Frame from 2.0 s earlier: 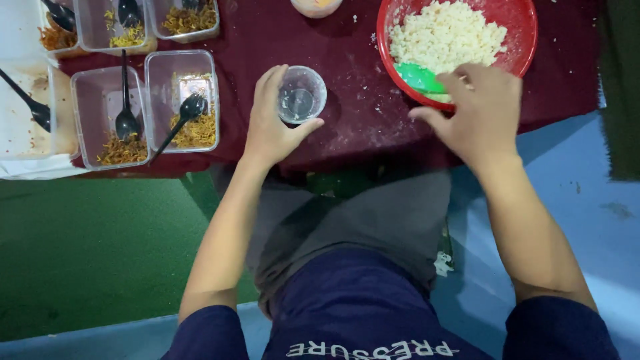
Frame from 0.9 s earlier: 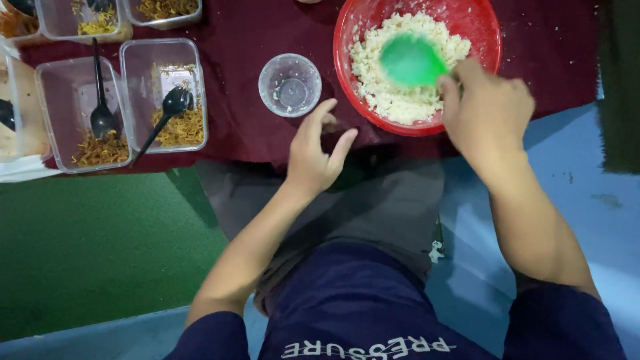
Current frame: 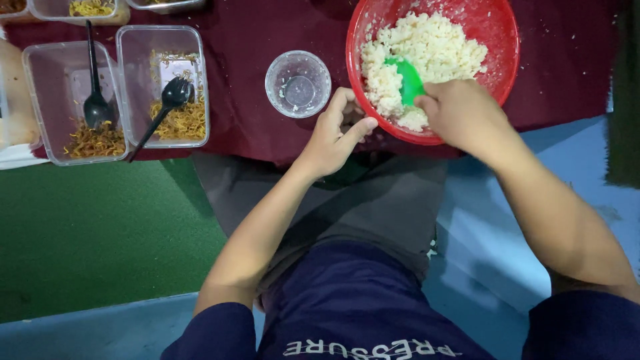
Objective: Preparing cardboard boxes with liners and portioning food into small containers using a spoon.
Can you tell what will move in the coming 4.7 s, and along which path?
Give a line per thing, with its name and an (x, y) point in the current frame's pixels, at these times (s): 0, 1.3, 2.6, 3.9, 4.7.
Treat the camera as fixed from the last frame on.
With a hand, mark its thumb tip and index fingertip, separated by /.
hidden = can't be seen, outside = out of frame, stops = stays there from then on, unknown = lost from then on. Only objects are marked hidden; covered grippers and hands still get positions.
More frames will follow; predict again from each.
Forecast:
green plastic rice spoon: (409, 85) (332, 81) (353, 77) (430, 69) (336, 63)
small clear plastic cup: (298, 84) (303, 94) (309, 93) (316, 85) (308, 93)
red bowl of rice: (433, 60) (448, 51) stops
left hand: (374, 120)/(365, 109) (328, 119)/(281, 59) (326, 123)/(285, 69) (367, 125)/(351, 97) (332, 124)/(284, 63)
right hand: (422, 99)/(430, 110) (352, 105)/(343, 71) (381, 97)/(378, 104) (450, 79)/(440, 74) (366, 105)/(358, 75)

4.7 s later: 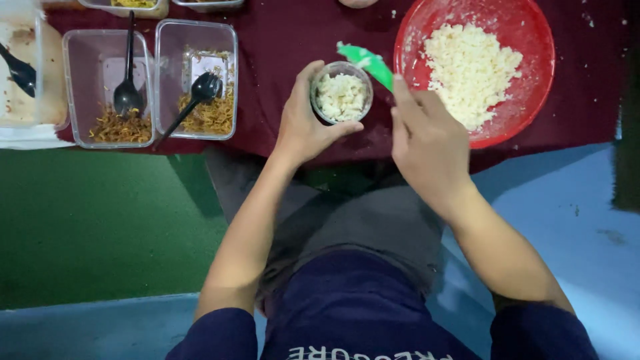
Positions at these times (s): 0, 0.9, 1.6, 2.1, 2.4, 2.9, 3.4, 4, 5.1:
green plastic rice spoon: (374, 67) (363, 100) (471, 59) (456, 49) (447, 60) (397, 81) (372, 82) (374, 87) (370, 105)
left hand: (360, 127)/(319, 64) (361, 134)/(327, 64) (364, 135)/(331, 68) stops
right hand: (399, 109)/(396, 80) (394, 116)/(391, 127) (491, 94)/(495, 75) (474, 96)/(478, 50) (465, 82)/(473, 101) (427, 113)/(422, 76) (401, 115)/(394, 89) (401, 118)/(396, 91) (400, 127)/(396, 133)

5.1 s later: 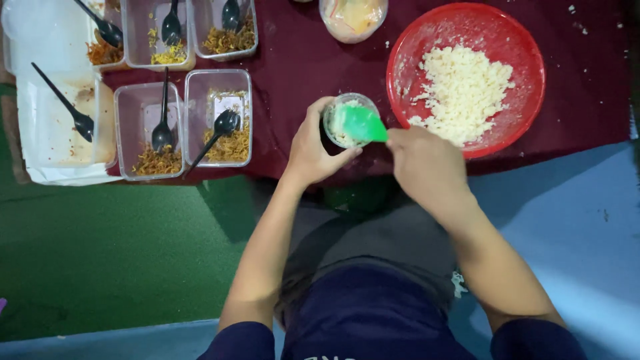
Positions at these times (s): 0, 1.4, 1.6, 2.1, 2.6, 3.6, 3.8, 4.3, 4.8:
green plastic rice spoon: (368, 126) (361, 125) (360, 126) (362, 125) (363, 124) (358, 131) (372, 109) (493, 70) (476, 73)
right hand: (397, 144)/(394, 149) (386, 137)/(380, 131) (384, 137)/(375, 135) (389, 136)/(383, 135) (390, 132)/(390, 137) (381, 147)/(380, 138) (395, 126)/(398, 116) (504, 103)/(509, 81) (485, 98)/(494, 79)

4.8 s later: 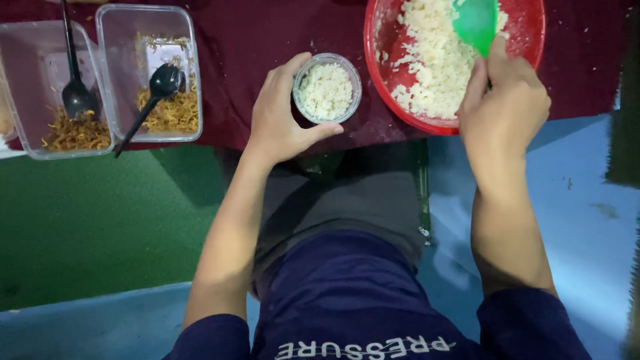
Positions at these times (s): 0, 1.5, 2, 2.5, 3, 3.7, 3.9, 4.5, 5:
green plastic rice spoon: (478, 26) (348, 81) (369, 71) (397, 68) (418, 76) (445, 78) (442, 77) (409, 81) (399, 84)
small clear plastic cup: (326, 90) (317, 95) (311, 95) (321, 76) stops
left hand: (342, 130)/(306, 57) (341, 126)/(302, 58) (326, 121)/(304, 50) (335, 129)/(328, 121) (358, 120)/(377, 103) (352, 105)/(349, 96) (347, 111)/(352, 115) (307, 71)/(329, 53) (358, 96)/(354, 79)
right hand: (484, 60)/(498, 35) (379, 113)/(371, 92) (397, 108)/(396, 81) (432, 107)/(423, 86) (450, 119)/(440, 100) (469, 114)/(466, 97) (467, 114)/(462, 96) (443, 118)/(429, 102) (421, 123)/(425, 103)

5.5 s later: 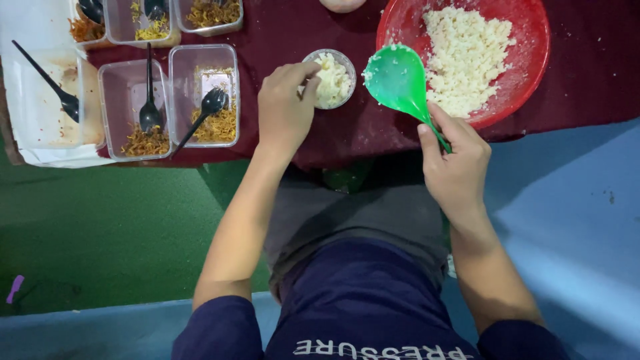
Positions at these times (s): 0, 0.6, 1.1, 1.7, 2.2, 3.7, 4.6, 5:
green plastic rice spoon: (404, 89) (404, 104) (344, 116) (350, 110) (350, 123) (356, 121) (358, 122) (354, 118)
small clear plastic cup: (328, 79) (327, 79) (317, 111) (317, 115) (326, 113) (328, 116) (333, 125) (336, 121)
left hand: (315, 80)/(319, 68) (351, 101)/(308, 47) (342, 150)/(305, 71) (342, 146)/(310, 78) (349, 144)/(311, 78) (348, 150)/(319, 82) (338, 155)/(329, 98) (351, 147)/(320, 82)
right hand: (425, 126)/(430, 104) (440, 122)/(434, 112) (372, 126)/(370, 123) (379, 115)/(397, 125) (378, 130)/(379, 138) (378, 129)/(395, 137) (385, 119)/(392, 122) (380, 121)/(389, 128)

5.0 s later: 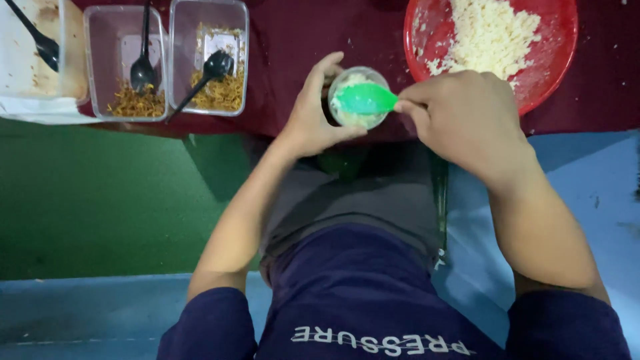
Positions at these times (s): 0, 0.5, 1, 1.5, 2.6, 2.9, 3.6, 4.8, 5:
right hand: (401, 105)/(409, 113) (405, 99)/(402, 101) (406, 107)/(406, 110) (404, 107)/(408, 110) (399, 116)/(387, 110) (395, 115)/(384, 108) (390, 112)/(382, 119) (398, 114)/(392, 120) (389, 113)/(386, 119)

